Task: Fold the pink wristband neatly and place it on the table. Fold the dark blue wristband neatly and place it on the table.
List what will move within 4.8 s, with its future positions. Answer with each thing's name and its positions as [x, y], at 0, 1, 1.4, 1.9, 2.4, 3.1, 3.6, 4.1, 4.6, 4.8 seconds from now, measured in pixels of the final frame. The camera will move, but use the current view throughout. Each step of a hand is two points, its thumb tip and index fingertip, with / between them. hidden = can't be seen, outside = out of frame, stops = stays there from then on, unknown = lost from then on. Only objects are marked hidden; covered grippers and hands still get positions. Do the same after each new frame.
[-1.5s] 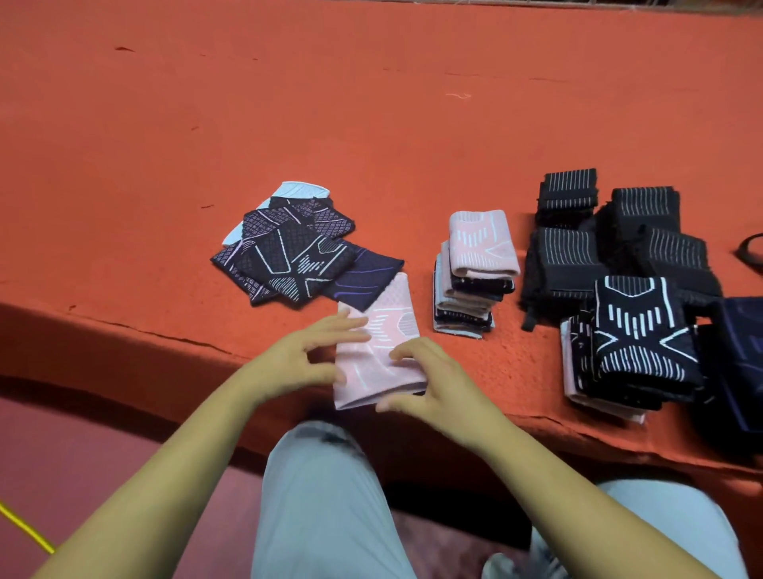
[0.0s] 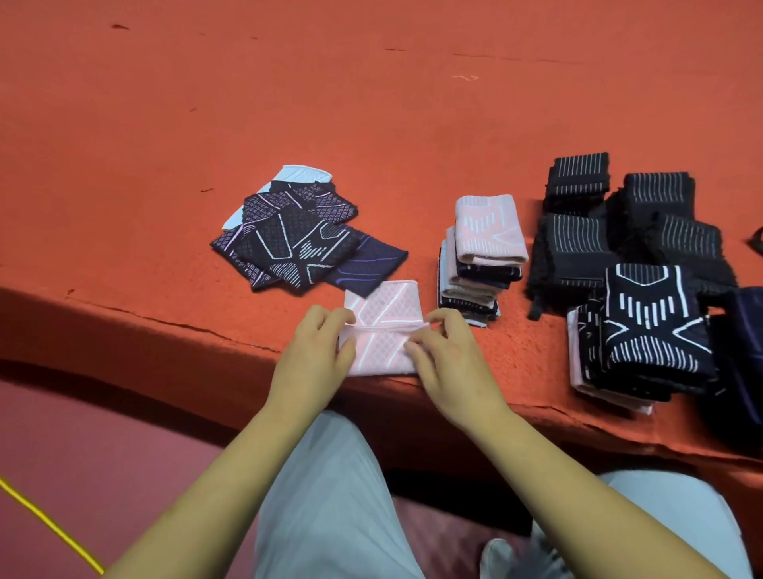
pink wristband: [383, 331] [383, 337] [374, 326] [366, 314] [390, 298] [378, 252] [373, 250] [378, 258] stops
navy wristband with white tag: [367, 264] [367, 264] [367, 264] [367, 264] [372, 254] [326, 248] [332, 243] [329, 273] [325, 308] [328, 315]
left hand: [348, 343]/[351, 325] [354, 341]/[350, 341] [366, 310]/[350, 304] [367, 292]/[358, 281] [370, 285]/[361, 269] [299, 262]/[295, 259] [316, 263]/[309, 263] [310, 286]/[310, 291] [319, 351]/[328, 347] [315, 350]/[319, 357]
right hand: [410, 345]/[414, 350] [404, 347]/[406, 341] [412, 327]/[412, 317] [394, 327]/[397, 285] [404, 309]/[410, 306] [394, 271]/[408, 256] [374, 290]/[380, 261] [361, 292]/[351, 275] [363, 340]/[354, 338] [358, 340]/[355, 338]

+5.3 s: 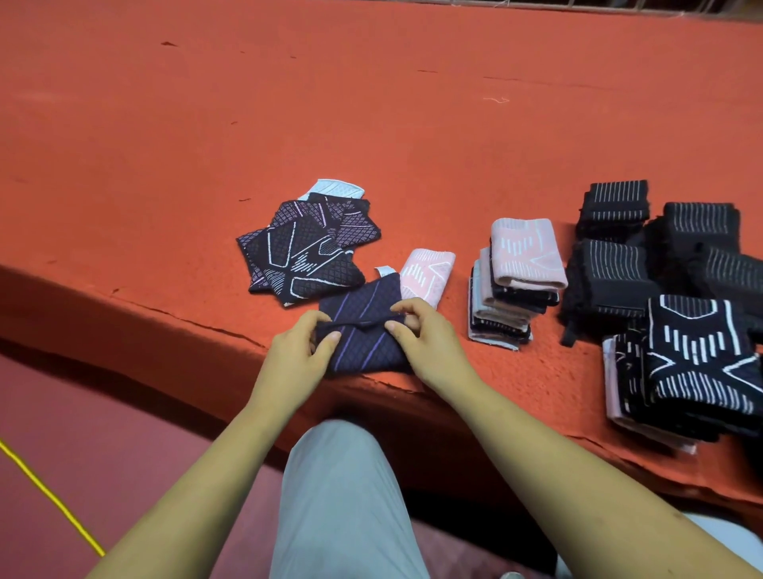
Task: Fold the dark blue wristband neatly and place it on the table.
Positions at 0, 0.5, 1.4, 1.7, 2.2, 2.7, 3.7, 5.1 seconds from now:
navy wristband with white tag: [364, 326] [364, 326] [363, 322] [370, 346] [367, 339] [371, 337] [419, 257] [411, 271]
left hand: [336, 335]/[333, 328] [333, 337]/[335, 336] [323, 357]/[343, 333] [342, 353]/[341, 345] [337, 331]/[319, 334] [350, 326]/[332, 318] [393, 260]/[390, 248] [298, 277]/[301, 272]
right hand: [389, 327]/[390, 312] [399, 334]/[384, 329] [403, 360]/[388, 348] [403, 348]/[401, 341] [398, 324]/[410, 317] [395, 333]/[413, 284] [431, 275]/[445, 264] [342, 287]/[333, 268]

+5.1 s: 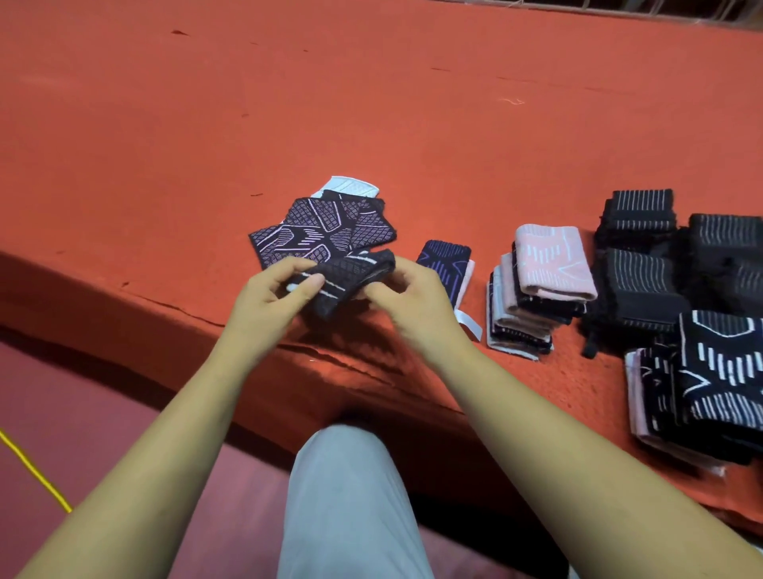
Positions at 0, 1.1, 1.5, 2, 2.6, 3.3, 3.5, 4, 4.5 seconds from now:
black wristband with white pattern: [340, 278] [347, 331] [345, 331] [346, 330] [352, 347] [353, 340] [355, 339] [370, 327] [429, 254]
left hand: [319, 278]/[321, 273] [324, 356]/[318, 365] [316, 360]/[322, 345] [329, 383]/[326, 343] [323, 351]/[317, 348] [326, 321]/[301, 325] [328, 316]/[309, 318] [375, 275]/[367, 266] [412, 257]/[401, 250]
right hand: [364, 291]/[355, 270] [378, 338]/[387, 345] [378, 343]/[383, 342] [379, 374]/[371, 334] [382, 345]/[384, 341] [393, 323]/[402, 337] [392, 327]/[401, 342] [374, 316]/[383, 315] [442, 265]/[439, 274]

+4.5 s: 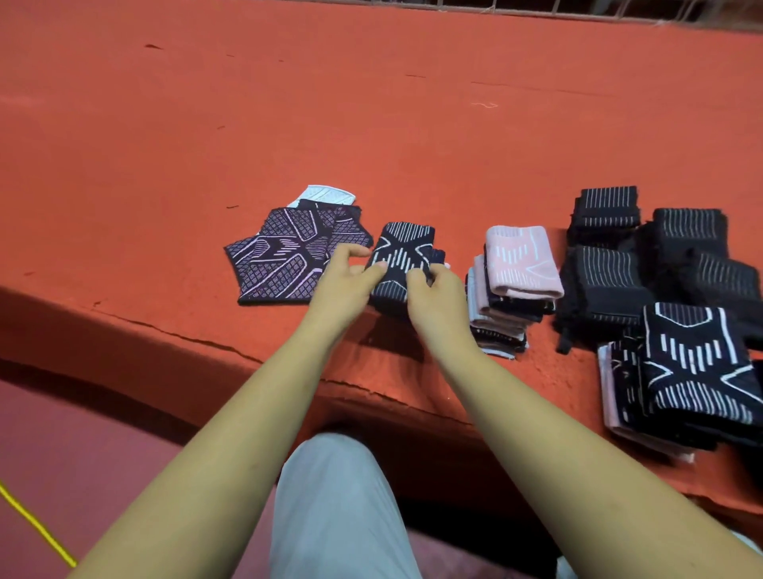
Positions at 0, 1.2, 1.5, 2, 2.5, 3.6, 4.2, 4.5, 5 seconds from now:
dark wristband with purple pattern: [286, 252] [284, 252] [281, 257] [296, 317] [317, 337] [319, 343] [318, 344] [321, 341] [329, 361]
left hand: [385, 263]/[373, 257] [291, 311]/[283, 287] [270, 300]/[275, 295] [306, 378]/[309, 360] [302, 386]/[316, 374] [295, 354]/[289, 345] [323, 394]/[315, 351] [301, 386]/[313, 350] [301, 357]/[298, 350]
right hand: [413, 270]/[411, 279] [337, 318]/[342, 302] [332, 333]/[336, 308] [349, 355]/[334, 339] [358, 385]/[343, 364] [362, 343]/[359, 344] [358, 385]/[350, 346] [355, 374]/[347, 351] [369, 351]/[368, 338]

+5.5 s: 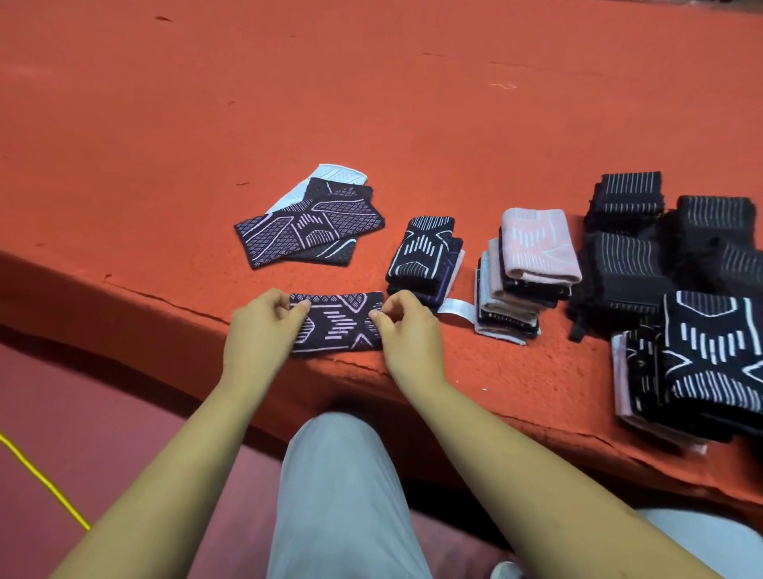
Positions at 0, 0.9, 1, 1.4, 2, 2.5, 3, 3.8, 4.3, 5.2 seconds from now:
dark wristband with purple pattern: [336, 322] [332, 320] [336, 314] [388, 243] [425, 242] [426, 243] [423, 239] [413, 237] stops
dark wristband with purple pattern: [309, 228] [309, 228] [309, 228] [309, 228] [309, 228] [309, 228] [309, 228] [305, 224] [304, 250] [333, 308]
left hand: [304, 301]/[291, 318] [330, 287]/[323, 262] [340, 276]/[336, 246] [370, 231]/[368, 235] [405, 244]/[395, 244] [400, 246]/[406, 236] [401, 242]/[402, 225] [273, 262]/[268, 253] [299, 293]/[303, 291] [307, 341]/[320, 342]
right hand: [375, 312]/[384, 317] [369, 301]/[378, 270] [356, 306]/[359, 275] [391, 255]/[396, 277] [441, 253]/[449, 251] [434, 267]/[449, 253] [437, 265]/[442, 247] [324, 275]/[332, 249] [322, 289]/[331, 250] [361, 340]/[352, 333]

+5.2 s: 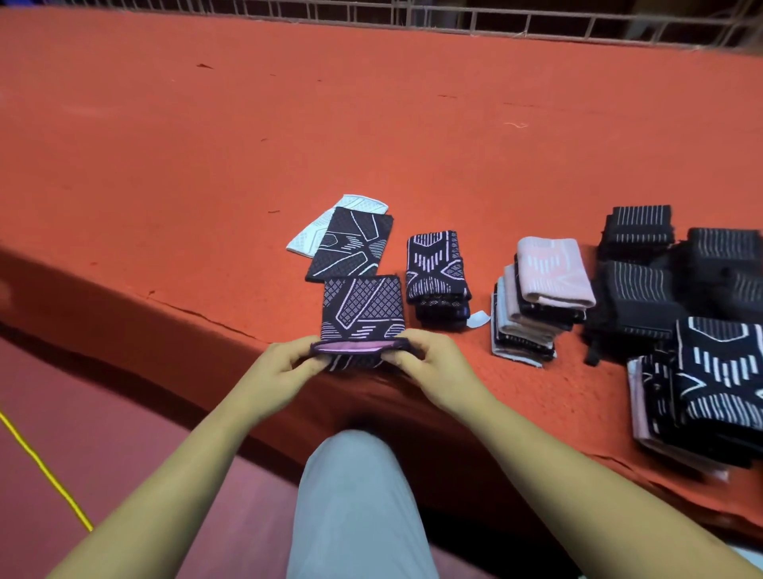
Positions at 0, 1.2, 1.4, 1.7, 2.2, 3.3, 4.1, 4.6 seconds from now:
dark wristband with purple pattern: [362, 324] [361, 319] [362, 318] [364, 325] [359, 339] [385, 294] [434, 236] [435, 251]
left hand: [334, 355]/[347, 355] [353, 370]/[347, 320] [355, 356]/[350, 313] [340, 361]/[345, 344] [328, 335]/[319, 357] [386, 254]/[381, 245] [413, 236]/[407, 232] [415, 244]/[436, 252]
right hand: [384, 357]/[376, 349] [381, 366]/[390, 347] [398, 362]/[383, 332] [399, 356]/[386, 342] [398, 332]/[404, 330] [400, 285]/[406, 264] [450, 246]/[461, 240] [458, 242]/[455, 263]

